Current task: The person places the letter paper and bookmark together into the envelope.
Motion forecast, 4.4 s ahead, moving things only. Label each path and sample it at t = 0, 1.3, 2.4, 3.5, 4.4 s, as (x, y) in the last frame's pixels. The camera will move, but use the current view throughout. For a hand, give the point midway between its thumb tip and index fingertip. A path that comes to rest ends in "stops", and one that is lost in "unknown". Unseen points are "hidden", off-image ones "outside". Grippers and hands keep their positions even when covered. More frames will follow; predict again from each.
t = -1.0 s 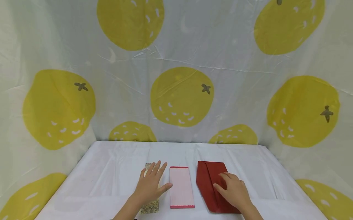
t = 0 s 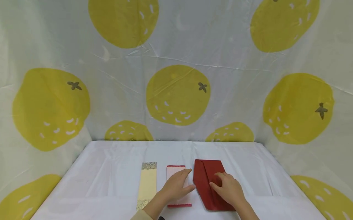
left hand: (197, 179) (198, 179) (199, 177) (197, 179) (184, 171)

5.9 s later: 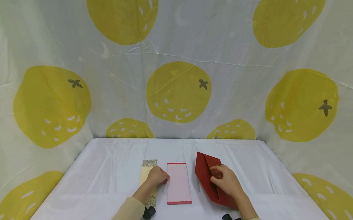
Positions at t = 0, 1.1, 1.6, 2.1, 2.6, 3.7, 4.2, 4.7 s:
pink letter paper with red edges: (178, 183) (178, 183) (176, 181) (175, 178) (176, 173) (195, 172) (198, 174) (200, 174)
left hand: (171, 180) (170, 178) (169, 176) (167, 173) (168, 169) (186, 167) (190, 167) (191, 168)

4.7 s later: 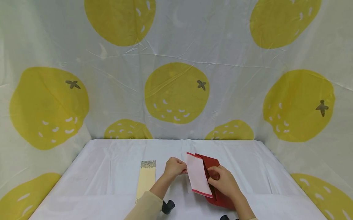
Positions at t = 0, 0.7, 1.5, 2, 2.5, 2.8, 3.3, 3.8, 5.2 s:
pink letter paper with red edges: (198, 175) (201, 176) (206, 177) (207, 178) (207, 178) stops
left hand: (189, 169) (192, 170) (202, 170) (204, 171) (206, 173) (208, 174) (208, 175) (201, 171) (156, 178)

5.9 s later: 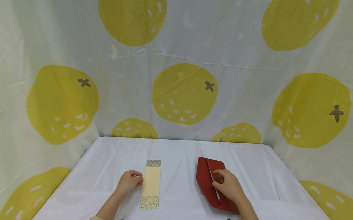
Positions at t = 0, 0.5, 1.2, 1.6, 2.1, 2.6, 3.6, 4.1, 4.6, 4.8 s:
cream bookmark with patterned ends: (151, 183) (151, 183) (153, 184) (154, 185) (155, 186) (158, 187) (174, 187) (184, 185) (192, 184) (194, 183)
left hand: (145, 179) (146, 182) (148, 182) (148, 183) (152, 180) (155, 182) (170, 181) (181, 179) (188, 177) (191, 177)

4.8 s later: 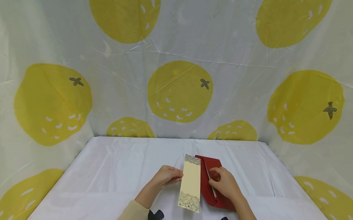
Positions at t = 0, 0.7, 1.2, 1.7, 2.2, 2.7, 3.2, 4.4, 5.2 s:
cream bookmark with patterned ends: (190, 182) (195, 182) (197, 180) (198, 178) (201, 178) (203, 180) (204, 181) (208, 181) (209, 182)
left hand: (188, 176) (192, 175) (193, 174) (194, 173) (195, 175) (198, 178) (202, 179) (211, 181) (212, 181)

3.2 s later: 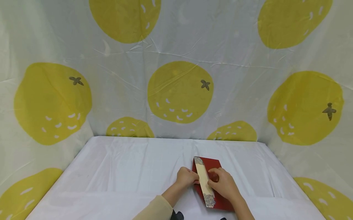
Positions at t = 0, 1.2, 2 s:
left hand: (202, 180) (210, 181) (212, 181)

